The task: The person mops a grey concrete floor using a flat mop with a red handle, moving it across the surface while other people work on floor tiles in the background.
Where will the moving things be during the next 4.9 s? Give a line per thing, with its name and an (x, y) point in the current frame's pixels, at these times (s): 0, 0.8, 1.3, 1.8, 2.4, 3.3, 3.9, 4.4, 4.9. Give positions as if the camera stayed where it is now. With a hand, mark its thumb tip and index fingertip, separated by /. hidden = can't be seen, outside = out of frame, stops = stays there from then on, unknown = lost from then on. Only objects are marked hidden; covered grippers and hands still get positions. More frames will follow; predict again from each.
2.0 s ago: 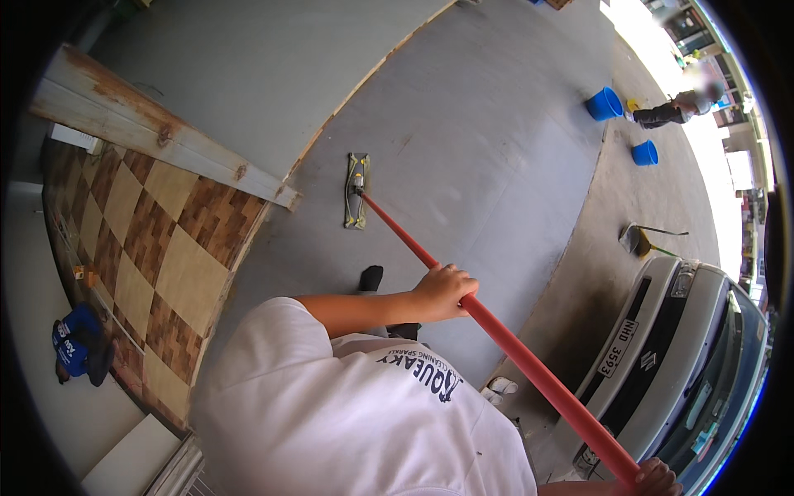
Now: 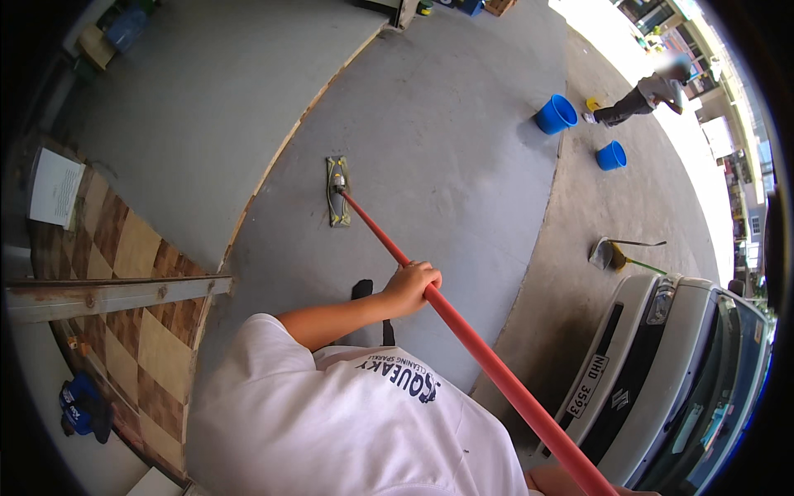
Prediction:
flat mop with red handle: (442, 305) (556, 319) (598, 359) (553, 157) (551, 111) (627, 195) (597, 156) (632, 266) (587, 86)
left hand: (432, 292)/(432, 288) (549, 309)/(550, 304) (590, 353)/(593, 343) (518, 188)/(519, 182) (510, 123)/(511, 120) (604, 226)/(605, 216) (556, 181)/(555, 175) (624, 260)/(624, 253) (567, 121)/(566, 113)

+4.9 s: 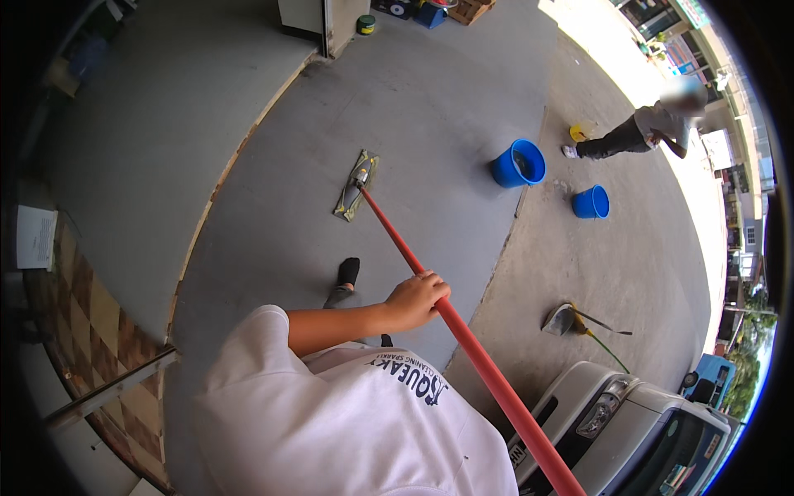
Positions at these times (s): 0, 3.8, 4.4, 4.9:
flat mop with red handle: (452, 317) (555, 306) (559, 85) (563, 87)
left hand: (442, 313)/(441, 303) (546, 301)/(548, 292) (534, 102)/(531, 98) (534, 106)/(531, 101)

